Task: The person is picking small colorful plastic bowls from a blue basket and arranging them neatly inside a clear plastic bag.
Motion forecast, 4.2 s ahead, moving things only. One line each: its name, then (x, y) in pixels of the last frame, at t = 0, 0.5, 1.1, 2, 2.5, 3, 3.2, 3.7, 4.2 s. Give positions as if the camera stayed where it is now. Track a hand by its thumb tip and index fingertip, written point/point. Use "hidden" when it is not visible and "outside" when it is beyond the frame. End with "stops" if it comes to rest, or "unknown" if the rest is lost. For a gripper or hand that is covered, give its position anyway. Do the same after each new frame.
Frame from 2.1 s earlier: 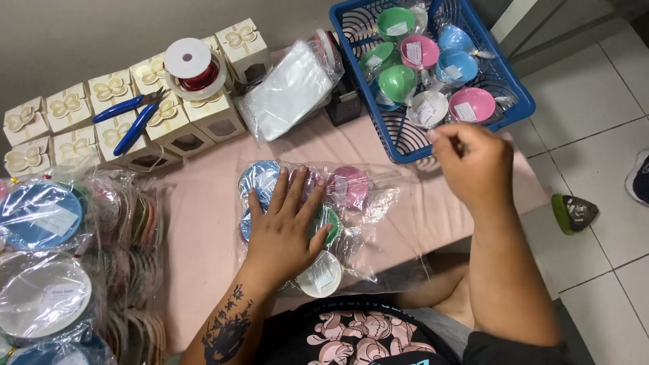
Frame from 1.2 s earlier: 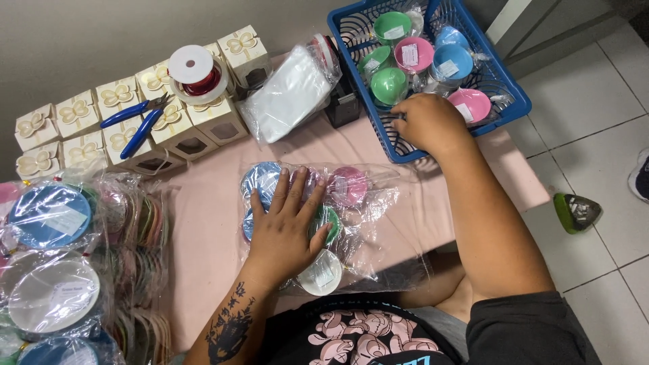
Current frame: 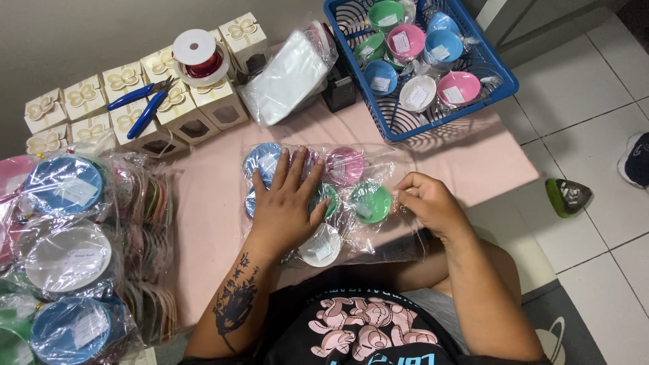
small green bowl: (371, 203) (359, 209) (370, 204) stops
small white bowl: (418, 93) (418, 93) (418, 93) (420, 92) (437, 172) (439, 199) (415, 206) (381, 238) (366, 234)
left hand: (328, 198)/(320, 162) (328, 199)/(320, 162) (328, 201)/(322, 163) (330, 201)/(326, 164) (346, 217)/(345, 182) (355, 235)/(362, 208) stops
right hand: (398, 197)/(394, 190) (371, 201)/(381, 198) (411, 168)/(406, 161) (427, 104)/(427, 102) (466, 189)/(465, 176) (465, 208)/(460, 203) (448, 215)/(437, 214) (409, 233)/(408, 231) (391, 225)/(394, 220)

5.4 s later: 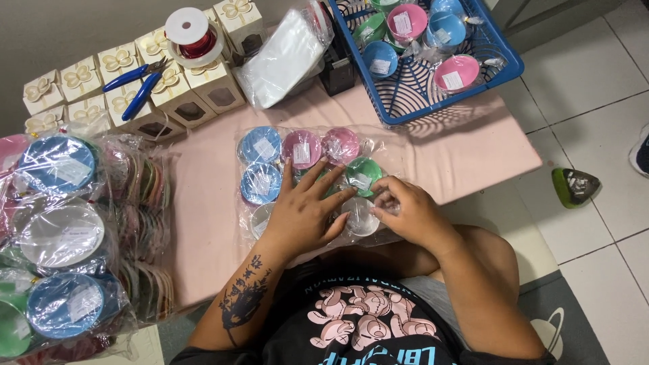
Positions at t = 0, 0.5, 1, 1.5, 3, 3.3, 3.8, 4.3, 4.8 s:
small pink bowl: (456, 73) (456, 73) (456, 73) (456, 73) (456, 73) (455, 81) (471, 88) (419, 166) (426, 176)
left hand: (345, 212)/(353, 190) (349, 218)/(356, 192) (353, 198)/(345, 154) (342, 180)/(340, 142) (349, 180)/(341, 142) (349, 179)/(341, 142) (347, 179)/(339, 142) stops
right hand: (374, 213)/(374, 190) (376, 204)/(375, 187) (374, 206)/(370, 197) (380, 198)/(379, 191) (489, 65)/(502, 49) (486, 75)/(486, 83) (502, 96)/(503, 93) (441, 171)/(454, 174) (436, 164)/(436, 156)

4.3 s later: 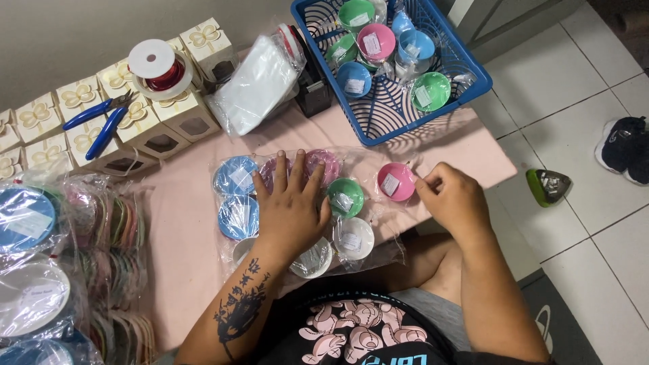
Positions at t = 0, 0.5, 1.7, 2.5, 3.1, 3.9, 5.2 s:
small pink bowl: (396, 181) (405, 190) (368, 174) (328, 171) (316, 166) stops
small green bowl: (431, 91) (431, 91) (431, 91) (431, 91) (431, 91) (431, 91) (440, 78)
left hand: (323, 198)/(320, 164) (323, 199)/(318, 165) (324, 198)/(318, 164) (329, 198)/(323, 160) (327, 200)/(331, 167) stops
right hand: (419, 184)/(430, 185) (413, 177)/(412, 169) (387, 164)/(389, 160) (352, 165)/(352, 158) (346, 175)/(351, 167) (361, 204)/(357, 196) (468, 70)/(470, 68)

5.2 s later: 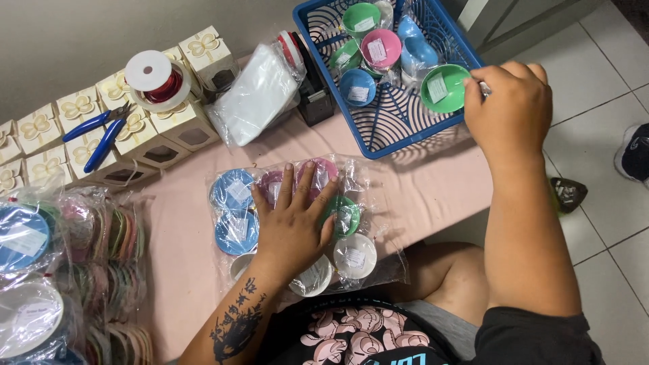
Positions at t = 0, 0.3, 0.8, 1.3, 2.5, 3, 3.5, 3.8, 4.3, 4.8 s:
small green bowl: (446, 88) (425, 182) (371, 200) (360, 212) (334, 218) (335, 218) (335, 218) (337, 216) (334, 215) (324, 198)
clear plastic bag of bowls: (301, 227) (301, 227) (301, 227) (301, 227) (301, 227) (301, 227) (301, 227) (301, 227) (299, 224) (284, 214)
left hand: (334, 217)/(332, 179) (333, 217)/(331, 179) (329, 214)/(331, 178) (329, 214)/(329, 178) (341, 228)/(334, 181) (345, 226)/(333, 179) (347, 226)/(335, 180) (348, 227)/(335, 182) (349, 230)/(332, 178) (337, 210)/(313, 164)
right hand: (476, 81)/(478, 78) (453, 175)/(458, 169) (395, 188)/(400, 191) (384, 198)/(388, 205) (368, 198)/(347, 199) (356, 213)/(350, 202) (361, 212)/(358, 204) (356, 218)/(353, 202) (358, 213)/(359, 191) (360, 220)/(358, 211)

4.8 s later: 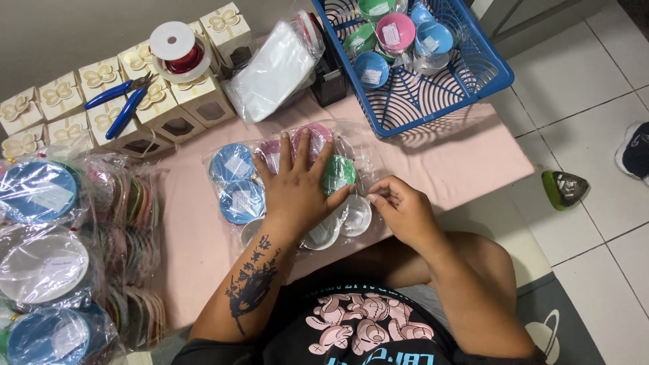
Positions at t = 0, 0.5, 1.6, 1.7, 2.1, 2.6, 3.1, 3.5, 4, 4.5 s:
small blue bowl: (433, 40) (433, 40) (433, 40) (433, 40) (446, 34) (428, 151) (403, 169) (406, 181) (402, 201) (399, 204)
left hand: (351, 184)/(328, 141) (348, 186)/(326, 140) (351, 189)/(330, 140) (351, 189)/(332, 139) (352, 190)/(332, 139) (351, 188)/(331, 139) (348, 189)/(334, 140) (350, 185)/(363, 169) (363, 193)/(387, 174) (365, 181)/(375, 171)
right hand: (372, 198)/(370, 190) (366, 209)/(370, 176) (412, 145)/(405, 136) (431, 90)/(429, 85) (431, 69)/(427, 61) (443, 151)/(460, 180) (418, 189)/(428, 158) (435, 183)/(427, 173) (430, 197)/(420, 190) (424, 195)/(414, 190)

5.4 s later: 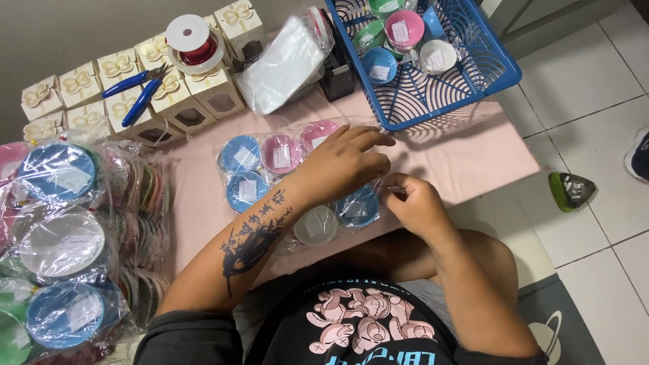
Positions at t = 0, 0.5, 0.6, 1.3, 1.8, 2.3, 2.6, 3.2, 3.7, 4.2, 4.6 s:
left hand: (380, 175)/(384, 170) (363, 195)/(343, 151) (362, 195)/(341, 153) (295, 189)/(270, 149) (302, 192)/(275, 158) (265, 196)/(236, 156) (278, 229)/(247, 193) (314, 234)/(313, 202) (360, 211)/(375, 181) (371, 206)/(368, 196) (379, 211)/(366, 191)
right hand: (386, 198)/(380, 189) (377, 198)/(371, 195) (384, 187)/(376, 190) (328, 177)/(323, 151) (308, 184)/(311, 148) (353, 167)/(356, 127) (386, 200)/(394, 184) (388, 192)/(381, 191) (395, 198)/(399, 179) (383, 216)/(389, 219) (393, 218)/(401, 226)

